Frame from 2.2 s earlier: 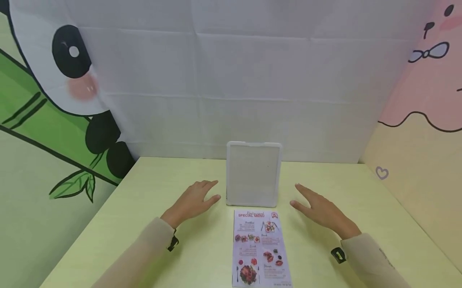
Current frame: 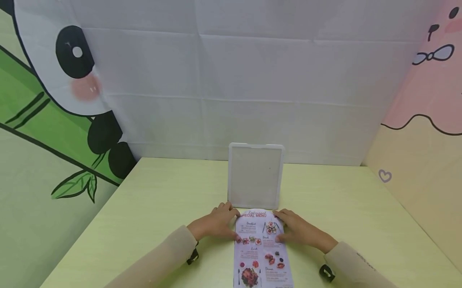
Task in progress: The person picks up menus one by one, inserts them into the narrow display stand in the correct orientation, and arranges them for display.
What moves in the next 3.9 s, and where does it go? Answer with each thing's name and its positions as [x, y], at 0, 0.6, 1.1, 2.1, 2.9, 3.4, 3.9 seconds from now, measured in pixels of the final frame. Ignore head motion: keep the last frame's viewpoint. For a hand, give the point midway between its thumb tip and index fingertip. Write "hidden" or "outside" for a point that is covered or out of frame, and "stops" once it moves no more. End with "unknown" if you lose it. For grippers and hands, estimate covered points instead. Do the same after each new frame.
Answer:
printed paper menu sheet: [261, 248] [261, 247] [260, 246] [260, 227] [259, 200] [257, 182] [258, 167]
left hand: [234, 226] [233, 228] [232, 226] [234, 208] [232, 187] [231, 170] [231, 154]
right hand: [267, 223] [267, 228] [267, 231] [269, 214] [271, 192] [270, 176] [271, 162]

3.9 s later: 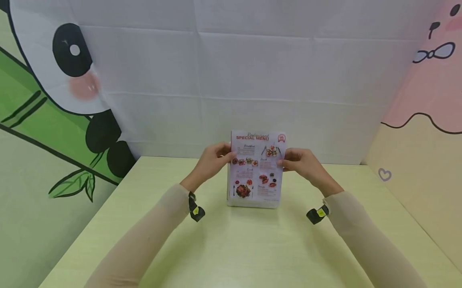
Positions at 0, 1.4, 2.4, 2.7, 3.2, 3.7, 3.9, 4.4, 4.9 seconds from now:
printed paper menu sheet: [257, 166] [258, 138] [259, 117] [259, 113] [259, 111] stops
left hand: [230, 153] [227, 128] [228, 109] [227, 105] [227, 102] [228, 104] [228, 106] [229, 111] [230, 112]
right hand: [271, 161] [271, 138] [275, 115] [275, 111] stops

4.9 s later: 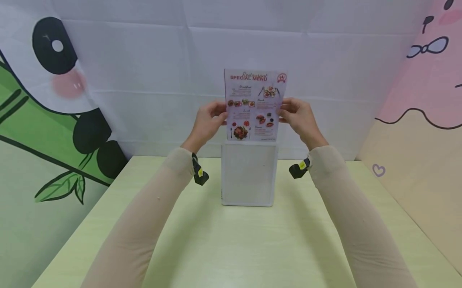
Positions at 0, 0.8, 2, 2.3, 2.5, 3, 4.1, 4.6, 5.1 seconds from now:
printed paper menu sheet: [253, 107] [253, 108] [253, 108] [253, 109] [253, 108] [251, 109] [250, 114] [251, 117] [251, 121]
left hand: [223, 110] [223, 111] [223, 111] [223, 112] [223, 112] [223, 113] [222, 118] [223, 121] [223, 124]
right hand: [270, 108] [269, 108] [270, 107] [269, 107] [270, 107] [269, 107] [267, 113] [268, 116] [267, 121]

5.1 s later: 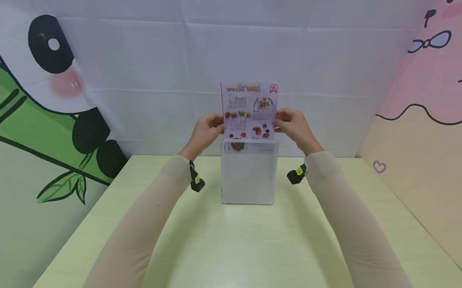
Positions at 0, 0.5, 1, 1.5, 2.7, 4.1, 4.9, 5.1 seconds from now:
printed paper menu sheet: [249, 119] [249, 122] [249, 126] [250, 128] [249, 132] [250, 135] stops
right hand: [266, 119] [265, 121] [265, 123] [265, 125] [264, 130] stops

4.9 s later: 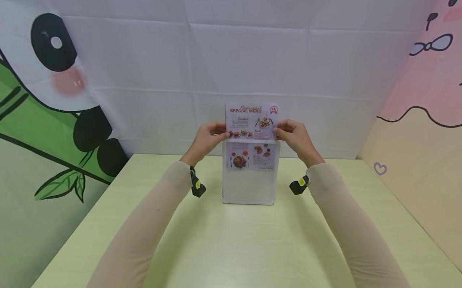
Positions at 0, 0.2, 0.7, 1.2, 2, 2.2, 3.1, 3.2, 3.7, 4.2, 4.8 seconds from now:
printed paper menu sheet: [251, 138] [251, 138] [251, 139] [252, 139] [251, 142] [252, 142] [252, 146] stops

